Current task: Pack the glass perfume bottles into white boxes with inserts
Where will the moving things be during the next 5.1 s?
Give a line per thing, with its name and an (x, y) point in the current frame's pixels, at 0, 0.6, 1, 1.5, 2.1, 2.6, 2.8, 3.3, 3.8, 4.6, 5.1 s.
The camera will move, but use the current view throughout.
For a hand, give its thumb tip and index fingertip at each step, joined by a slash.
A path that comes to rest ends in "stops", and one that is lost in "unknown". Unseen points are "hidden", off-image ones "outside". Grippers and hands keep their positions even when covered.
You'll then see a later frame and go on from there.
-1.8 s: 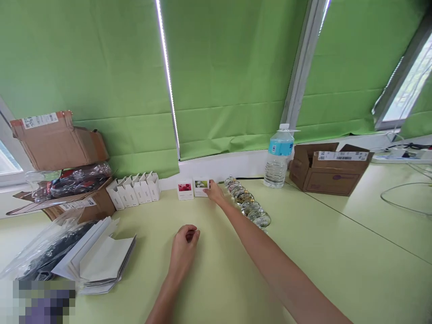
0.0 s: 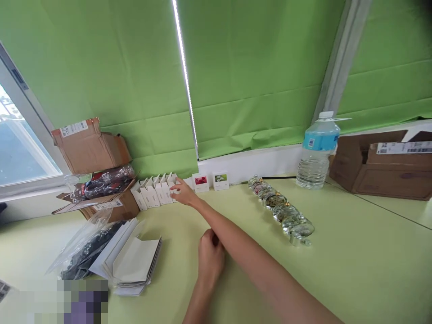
white perfume box with green picture: (174, 187) (203, 201) (229, 230) stops
white cardboard insert: hidden hidden hidden hidden (144, 262) (132, 252) (132, 249) (192, 248) (231, 256) (236, 246) (243, 235)
left hand: (221, 240)/(225, 241) (214, 229)/(209, 223) (229, 239)/(219, 225) (222, 235)/(213, 222) (140, 238)/(137, 231) (121, 259)/(120, 256) (116, 245)/(118, 243) (166, 235)/(166, 252) (211, 264)/(216, 239) (250, 284)/(235, 249) (269, 307)/(236, 251)
right hand: (171, 197)/(171, 192) (207, 205)/(199, 202) (230, 249)/(215, 229) (242, 257)/(246, 271) (241, 258)/(247, 270) (240, 258)/(248, 270) (240, 257)/(248, 270) (243, 290)/(226, 270) (254, 259)/(232, 255) (256, 246)/(240, 245) (264, 236)/(249, 233)

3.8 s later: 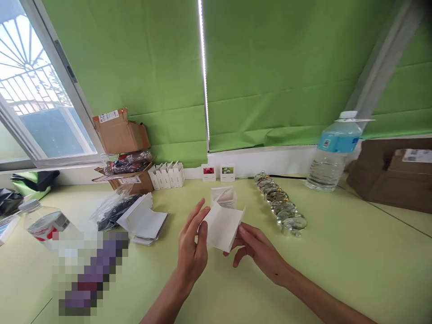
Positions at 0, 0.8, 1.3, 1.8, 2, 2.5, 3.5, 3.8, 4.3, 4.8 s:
white perfume box with green picture: (225, 198) (225, 198) (225, 198) (229, 209) (229, 211) (236, 217) (239, 217) (239, 217) (238, 215) (235, 212)
white cardboard insert: (222, 226) (228, 221) (235, 212) (240, 170) (239, 178) (236, 186) (237, 190) (237, 194) (234, 201) hidden
left hand: (204, 226)/(211, 209) (235, 249)/(225, 220) (244, 262)/(224, 218) (223, 202)/(221, 193) (227, 207)/(223, 196) (231, 211)/(223, 196) (231, 211)/(226, 204) (232, 211)/(225, 202) (231, 213)/(224, 202) (234, 222)/(232, 213)
right hand: (239, 229)/(223, 226) (243, 220)/(232, 221) (250, 213)/(241, 212) (256, 173)/(248, 170) (255, 179)/(247, 174) (249, 189)/(241, 183) (246, 189)/(241, 177) (248, 186)/(242, 183) (244, 206)/(243, 209) (249, 202)/(244, 197)

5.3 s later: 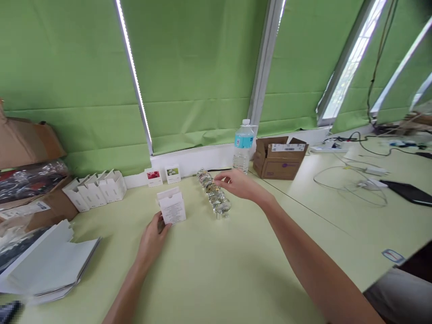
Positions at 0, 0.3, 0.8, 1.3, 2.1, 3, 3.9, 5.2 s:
round glass perfume bottle: (221, 207) (221, 207) (225, 208) (217, 211) (199, 226) (195, 228) stops
left hand: (171, 223)/(168, 214) (171, 223)/(168, 215) (166, 216)/(164, 214) (185, 227)/(186, 230) (197, 234)/(195, 229) stops
right hand: (217, 183)/(215, 186) (230, 206)/(226, 197) (228, 209)/(224, 202) (221, 216)/(218, 213) (224, 212)/(222, 211) (200, 216)/(194, 215) (198, 223)/(191, 216) (198, 222)/(194, 223)

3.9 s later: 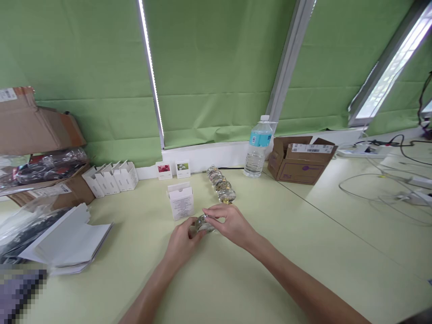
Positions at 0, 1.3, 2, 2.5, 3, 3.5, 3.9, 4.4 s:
silver perfume bottle cap: hidden hidden hidden hidden hidden (228, 226) (217, 203) (209, 213)
right hand: (207, 220)/(200, 212) (207, 219)/(203, 219) (207, 215)/(203, 222) (208, 215)/(201, 218) (209, 213)/(207, 202) (230, 233)/(225, 229) (214, 206)/(213, 197) (209, 214)/(203, 210)

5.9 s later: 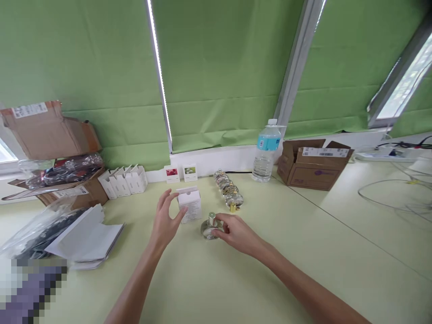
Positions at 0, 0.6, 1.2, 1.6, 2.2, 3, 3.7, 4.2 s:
white perfume box with green picture: (190, 206) (191, 210) (203, 220) (209, 216) (211, 218) (215, 221) (213, 220) (203, 212)
round glass perfume bottle: (211, 229) (211, 230) (213, 210) (211, 217) (211, 221) (210, 222) (210, 219) (204, 214)
silver perfume bottle cap: (212, 218) (213, 221) (235, 209) (225, 215) (220, 222) (215, 226) (210, 220) (203, 214)
left hand: (184, 208)/(180, 195) (185, 209)/(187, 203) (196, 222)/(205, 218) (200, 226)/(202, 209) (200, 227)/(206, 211) (202, 229)/(208, 213) (199, 228)/(208, 213) (195, 223)/(200, 205)
right hand: (214, 231)/(217, 230) (214, 233)/(218, 230) (226, 217)/(223, 205) (221, 225)/(216, 211) (221, 230)/(212, 221) (219, 232)/(210, 222) (215, 232)/(210, 221) (216, 232)/(210, 211)

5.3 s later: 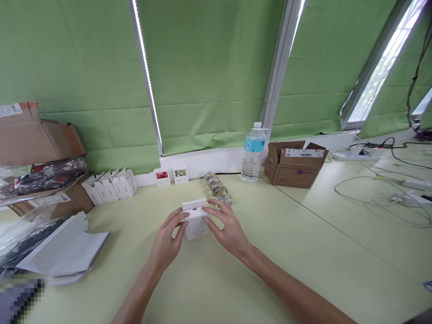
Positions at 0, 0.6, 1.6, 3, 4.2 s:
white perfume box with green picture: (196, 222) (196, 223) (197, 223) (188, 214) (182, 176)
left hand: (186, 224)/(190, 215) (186, 223)/(186, 212) (188, 225)/(190, 218) (184, 224)/(176, 212) (179, 216)/(180, 218)
right hand: (208, 220)/(203, 209) (207, 212)/(202, 206) (208, 219)/(201, 210) (195, 220)/(192, 212) (179, 187)/(181, 189)

